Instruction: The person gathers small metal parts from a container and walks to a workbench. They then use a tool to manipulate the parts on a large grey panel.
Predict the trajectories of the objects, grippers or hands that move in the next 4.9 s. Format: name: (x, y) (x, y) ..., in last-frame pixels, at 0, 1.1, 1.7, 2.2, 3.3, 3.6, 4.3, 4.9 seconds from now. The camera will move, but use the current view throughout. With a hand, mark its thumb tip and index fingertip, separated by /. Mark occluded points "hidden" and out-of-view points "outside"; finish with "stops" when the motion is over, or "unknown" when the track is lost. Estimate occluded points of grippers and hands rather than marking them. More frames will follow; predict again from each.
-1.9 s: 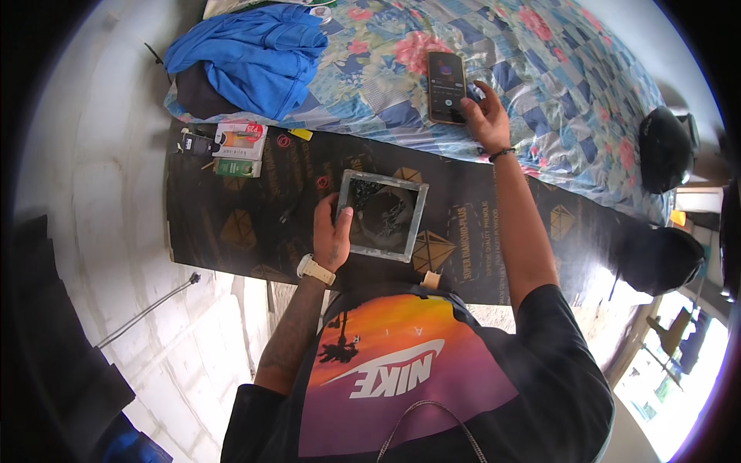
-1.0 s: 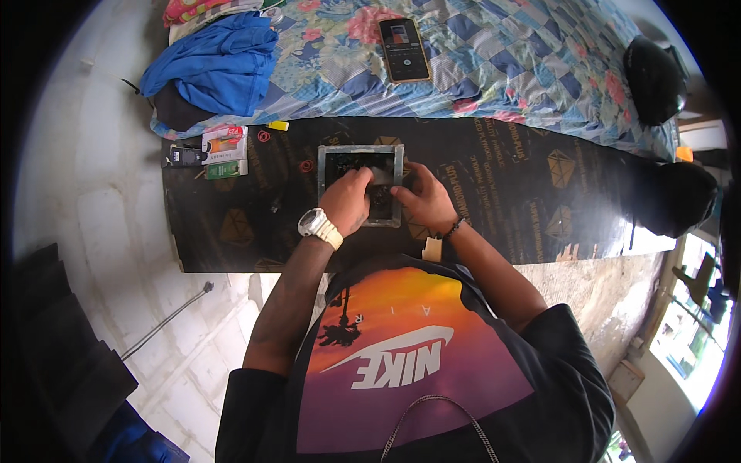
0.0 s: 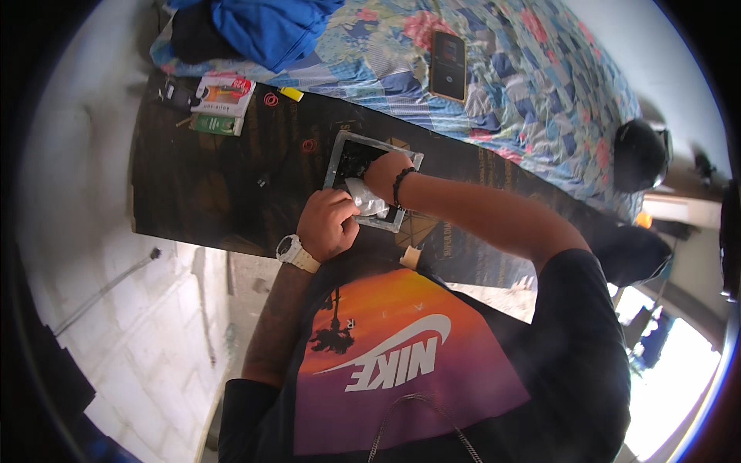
white plastic bag: (366, 198) (353, 197) (370, 189) hidden (416, 176) stops
bunch of silver rivets: hidden (386, 175) (392, 182) hidden (431, 182) (425, 181) hidden hidden
left hand: (347, 218)/(352, 214) (350, 216)/(354, 212) (351, 220)/(353, 213) (367, 193)/(366, 186) (364, 172)/(363, 172) (397, 171)/(390, 171) (364, 186)/(364, 179) (349, 187)/(349, 179)
right hand: (382, 185)/(382, 186) (389, 185)/(393, 183) (395, 191)/(396, 188) (389, 211)/(390, 210) (428, 184)/(423, 187) (443, 160)/(427, 167) (460, 56)/(457, 64) (501, 96)/(498, 108)

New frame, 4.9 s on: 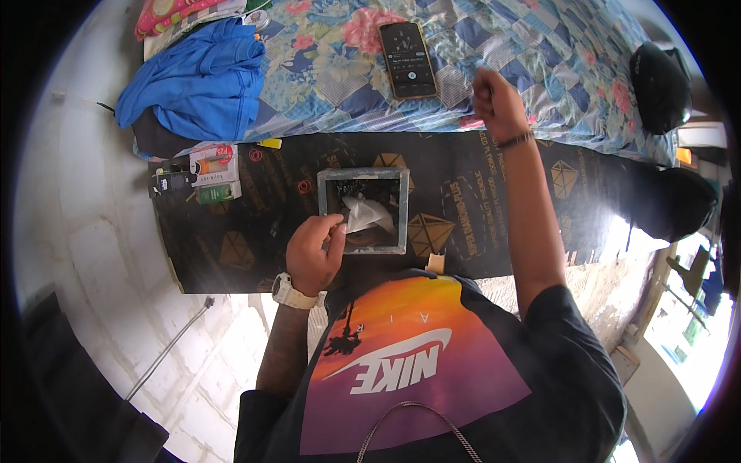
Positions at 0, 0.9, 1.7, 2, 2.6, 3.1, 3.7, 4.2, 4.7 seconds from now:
white plastic bag: (367, 214) (374, 203) (338, 200) (335, 201) (349, 229) (361, 230) (360, 237) (365, 242) (354, 242)
left hand: (342, 227)/(340, 220) (358, 201)/(359, 197) (325, 197)/(326, 186) (316, 196)/(321, 187) (316, 242)/(321, 226) (346, 229)/(344, 223) (341, 220)/(338, 224) (359, 229)/(353, 230) (315, 224)/(315, 207)
right hand: (481, 70)/(481, 86) (453, 240)/(440, 240) (431, 212)/(418, 211) (418, 205)/(406, 201) (394, 223)/(401, 224) (380, 233)/(387, 228) (391, 226)/(396, 220) (379, 218)/(379, 213) (375, 228)/(378, 207)

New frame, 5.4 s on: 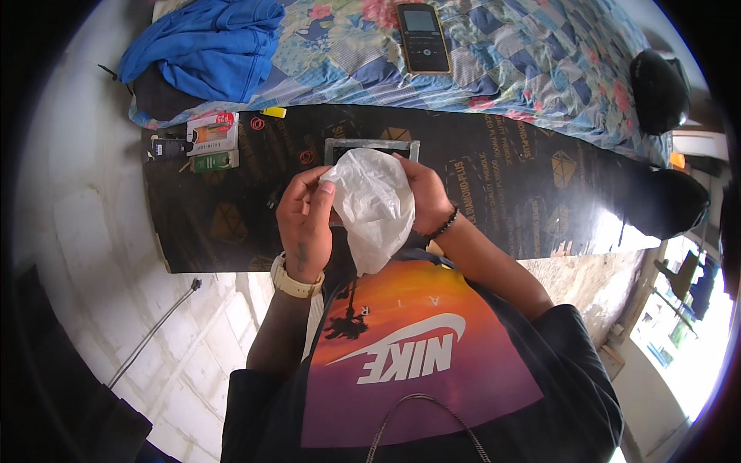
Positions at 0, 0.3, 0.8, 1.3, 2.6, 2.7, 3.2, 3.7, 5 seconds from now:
square grey metal box: (373, 153) (373, 153) (373, 153) (373, 153) (373, 153) (373, 153) (367, 182) (328, 323) (391, 411)
white plastic bag: (373, 206) (376, 212) (324, 204) (354, 195) (364, 182) (367, 182) (355, 192) (322, 332) (400, 419)
bunch of silver rivets: hidden hidden (371, 177) (407, 182) (409, 188) (421, 185) (449, 207) (402, 248) outside
left hand: (326, 185)/(331, 171) (353, 187)/(359, 176) (273, 208)/(276, 185) (326, 177)/(328, 169) (359, 199)/(356, 184) (361, 201)/(356, 181) (369, 226)/(374, 216) (353, 342)/(348, 333) (387, 413)/(393, 415)
right hand: (395, 157)/(365, 164) (378, 158)/(353, 160) (378, 155)/(367, 165) (417, 163)/(399, 166) (422, 170)/(396, 167) (436, 170)/(412, 165) (464, 193)/(440, 188) (409, 236)/(388, 235) outside

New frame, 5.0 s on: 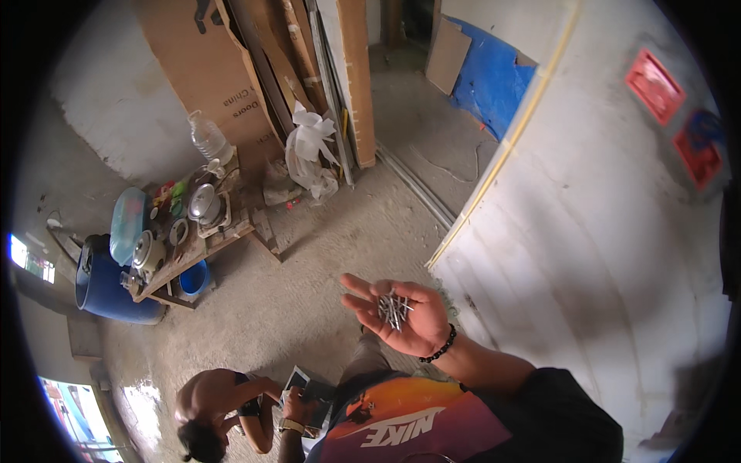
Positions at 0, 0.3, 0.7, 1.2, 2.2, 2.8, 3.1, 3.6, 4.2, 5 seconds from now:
square grey metal box: (309, 396) (291, 360) (276, 251) (364, 111) (489, 96) (508, 88) (474, 66) (417, 43) (378, 60) (376, 25)
white plastic bag: (289, 397) (273, 337) (259, 242) (356, 103) (489, 87) (508, 79) (474, 60) (415, 37) hidden hidden
bunch of silver rivets: (394, 310) (341, 199) (389, 110) (440, 106) (543, 79) (542, 75) (515, 49) (458, 22) (426, 4) (425, 0)
left hand: (318, 405)/(302, 393) (297, 364)/(282, 354) (285, 254)/(276, 245) (357, 119)/(359, 109) (483, 91)/(487, 89) (502, 81)/(506, 80) (475, 64)/(476, 63) (424, 41)/(420, 40) (386, 56)/(380, 56) (379, 23)/(376, 22)
right hand: (398, 282)/(376, 287) (346, 180)/(325, 179) (392, 104)/(379, 100) (445, 104)/(438, 99) (547, 82)/(544, 76) (546, 76)/(543, 71) (515, 49)/(512, 47) (455, 21)/(452, 20) (423, 3)/(420, 2) (427, 1)/outside

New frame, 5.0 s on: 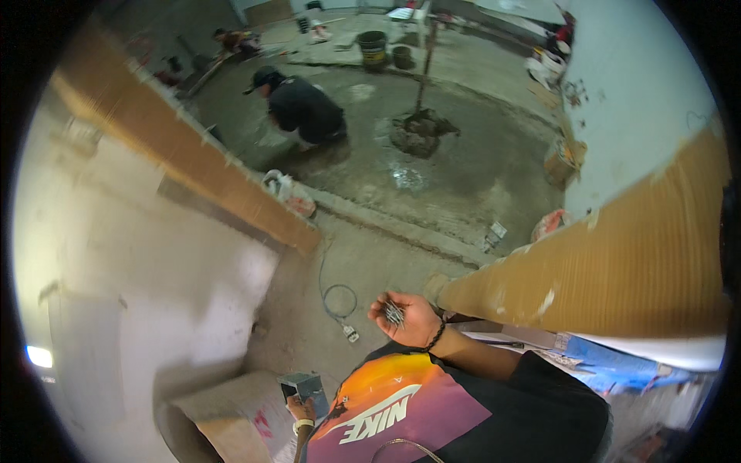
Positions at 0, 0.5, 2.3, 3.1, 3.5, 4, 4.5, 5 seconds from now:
square grey metal box: (303, 394) (297, 275) (491, 25) outside outside outside stops
white plastic bag: hidden hidden (489, 19) outside outside outside stops
bunch of silver rivets: (393, 313) (459, 221) hidden outside hidden hidden hidden hidden
left hand: (310, 398)/(300, 396) (304, 285)/(300, 275) (494, 25)/(496, 24) outside outside outside stops
right hand: (393, 292)/(385, 298) (469, 207)/(461, 209) (542, 44)/(537, 43) outside outside outside outside outside

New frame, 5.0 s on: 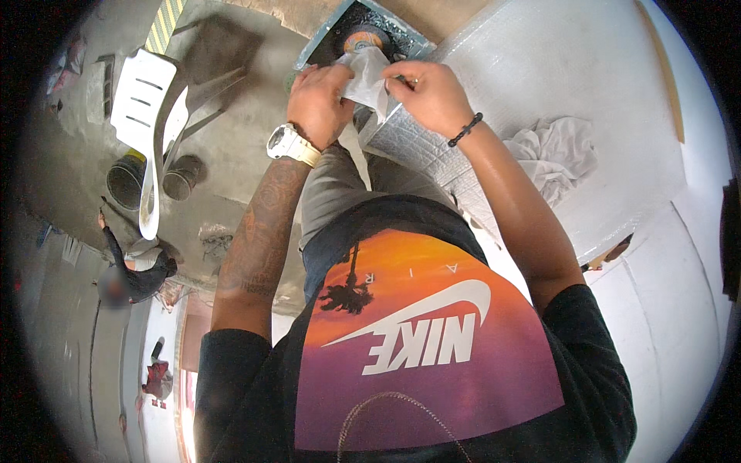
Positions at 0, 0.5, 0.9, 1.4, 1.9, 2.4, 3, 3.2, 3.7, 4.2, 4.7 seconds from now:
white plastic bag: (366, 79) (268, 91) (251, 86) (255, 77) (259, 84) (257, 95) (233, 110) (229, 115) (251, 104) (257, 106) (259, 102)
left hand: (349, 96)/(348, 74) (265, 124)/(257, 109) (254, 119)/(253, 105) (252, 112)/(252, 101) (252, 122)/(251, 107) (251, 130)/(249, 116) (233, 146)/(228, 129) (231, 150)/(223, 131) (244, 141)/(235, 119) (250, 136)/(240, 117) (250, 133)/(242, 112)
right hand: (390, 83)/(388, 77) (363, 48)/(366, 50) (371, 55)/(370, 51) (359, 79)/(356, 78) (366, 48)/(368, 46) (374, 42)/(374, 40) (383, 49)/(381, 47) (371, 52)/(376, 44) (348, 64)/(351, 69) (348, 65)/(347, 69) (353, 84)/(351, 86)

